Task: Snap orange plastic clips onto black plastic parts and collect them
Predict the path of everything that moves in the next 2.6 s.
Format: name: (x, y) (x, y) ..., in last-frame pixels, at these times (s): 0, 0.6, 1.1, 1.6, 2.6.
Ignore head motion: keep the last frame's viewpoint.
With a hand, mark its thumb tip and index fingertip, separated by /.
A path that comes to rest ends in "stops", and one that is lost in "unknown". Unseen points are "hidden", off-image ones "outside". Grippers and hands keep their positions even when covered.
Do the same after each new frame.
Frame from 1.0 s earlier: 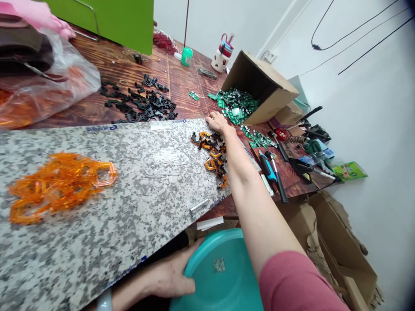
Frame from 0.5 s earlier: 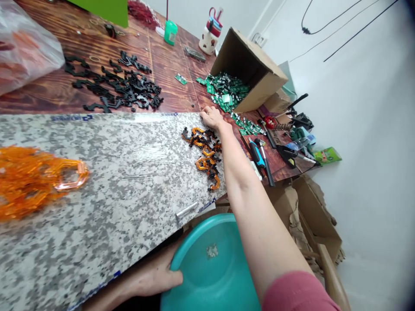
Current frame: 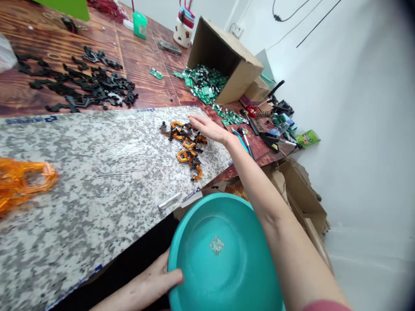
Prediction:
teal plastic basin: (224, 255) (246, 254) (247, 254) (247, 250) (239, 256)
bunch of assembled orange and black clips: (187, 145) (183, 147) (191, 145) (214, 230) (217, 231)
left hand: (182, 276)/(191, 249) (207, 264)/(207, 252) (203, 243)/(200, 238) (204, 245)/(204, 235) (203, 244)/(200, 236)
right hand: (189, 119)/(186, 117) (171, 163)/(169, 138) (191, 165)/(189, 165) (223, 175)/(221, 171) (229, 236)/(227, 218)

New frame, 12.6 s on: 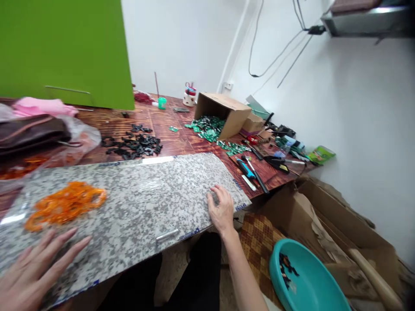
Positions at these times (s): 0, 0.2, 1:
right hand: (211, 193)/(210, 188) (210, 188)/(211, 181) (202, 193)/(207, 187)

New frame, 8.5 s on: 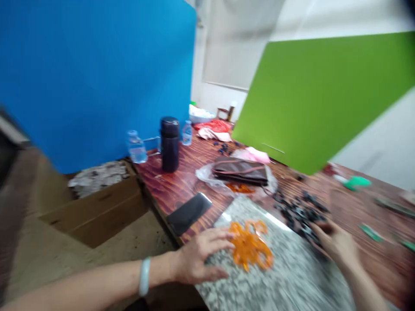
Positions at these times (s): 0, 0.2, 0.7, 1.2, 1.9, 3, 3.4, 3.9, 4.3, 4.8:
black plastic part: (319, 226) (336, 238) outside outside (290, 310) outside outside outside outside outside
left hand: (229, 288)/(236, 250) (225, 261)/(237, 241) outside outside outside outside outside outside outside outside
right hand: (306, 207)/(316, 225) (330, 227)/(332, 237) outside outside outside outside outside outside outside outside

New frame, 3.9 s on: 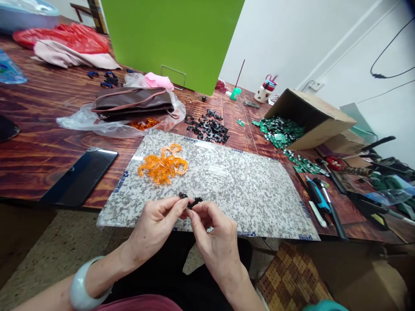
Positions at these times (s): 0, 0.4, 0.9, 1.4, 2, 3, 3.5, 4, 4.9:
black plastic part: (191, 201) (192, 202) (194, 204) (192, 211) (182, 212) (179, 203) (180, 199) stops
left hand: (187, 203)/(193, 211) (190, 206)/(197, 213) (191, 207)/(195, 216) (188, 213)/(180, 233) (179, 209)/(180, 226) (179, 201)/(183, 214) (182, 199)/(188, 200) (184, 198)/(190, 207) (181, 198)/(187, 207)
right hand: (193, 213)/(188, 213) (194, 217)/(186, 220) (196, 217)/(195, 214) (192, 219)/(196, 221) (186, 225)/(197, 224) (181, 212)/(187, 200) (186, 206)/(186, 195) (184, 209)/(182, 211) (183, 210)/(177, 214)

